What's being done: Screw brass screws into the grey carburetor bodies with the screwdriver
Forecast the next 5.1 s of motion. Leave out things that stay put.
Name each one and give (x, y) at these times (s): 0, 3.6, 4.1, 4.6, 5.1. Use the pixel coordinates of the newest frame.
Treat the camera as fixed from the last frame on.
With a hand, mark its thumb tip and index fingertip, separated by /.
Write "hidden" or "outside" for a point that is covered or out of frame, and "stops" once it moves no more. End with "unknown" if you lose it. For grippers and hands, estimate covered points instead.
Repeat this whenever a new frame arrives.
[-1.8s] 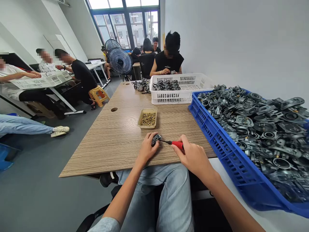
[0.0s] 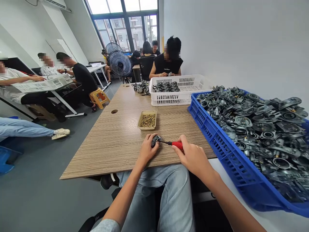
red-handled screwdriver: (174, 144) (173, 138) (173, 138) (173, 138) (175, 138)

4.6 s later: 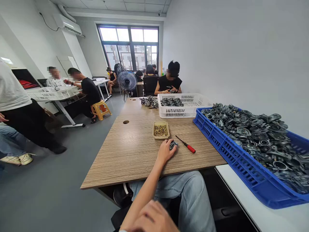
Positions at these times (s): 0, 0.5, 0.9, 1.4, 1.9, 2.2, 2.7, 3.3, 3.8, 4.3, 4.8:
red-handled screwdriver: (188, 146) (188, 146) (191, 144) (194, 143) (193, 145) (195, 143) (193, 146) (191, 144) stops
right hand: outside/(136, 231) (190, 146)/(191, 143) (192, 145)/(191, 146) (196, 144)/(193, 144) (194, 145)/(191, 147) (196, 143)/(194, 145) (195, 145)/(193, 145) (194, 146)/(195, 146) (193, 147)/(194, 145) stops

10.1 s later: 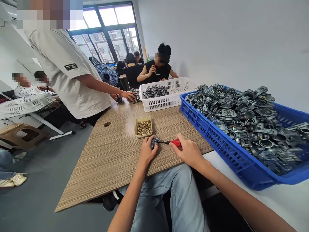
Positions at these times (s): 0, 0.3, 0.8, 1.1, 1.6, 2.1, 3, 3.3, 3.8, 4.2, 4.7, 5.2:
red-handled screwdriver: (171, 143) (170, 143) (171, 143) (176, 137) (180, 134) (179, 137) (179, 137) (179, 138) (176, 144) stops
left hand: (156, 143)/(156, 136) (156, 144)/(156, 136) (156, 143)/(156, 136) (157, 143)/(156, 136) (156, 143)/(156, 137) (157, 143)/(152, 135) (156, 142)/(151, 136) (154, 145)/(151, 135) (154, 144)/(150, 133) (153, 144)/(151, 135) stops
right hand: (171, 144)/(175, 142) (171, 146)/(173, 144) (171, 143)/(175, 143) (176, 137)/(178, 137) (182, 136)/(181, 134) (181, 140)/(179, 137) (181, 139)/(179, 136) (180, 139)/(178, 139) (176, 141)/(176, 151) (177, 139)/(179, 152) (176, 139)/(179, 152) (174, 145)/(180, 148)

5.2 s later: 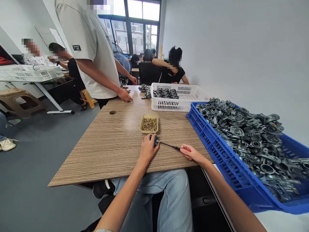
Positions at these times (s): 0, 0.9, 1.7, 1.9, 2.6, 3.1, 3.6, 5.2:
right hand: (180, 149)/(183, 153) (178, 149)/(180, 150) (179, 147)/(178, 149) (180, 145)/(179, 146) (183, 143)/(179, 146) (180, 146)/(180, 145) (182, 144)/(180, 147) unknown

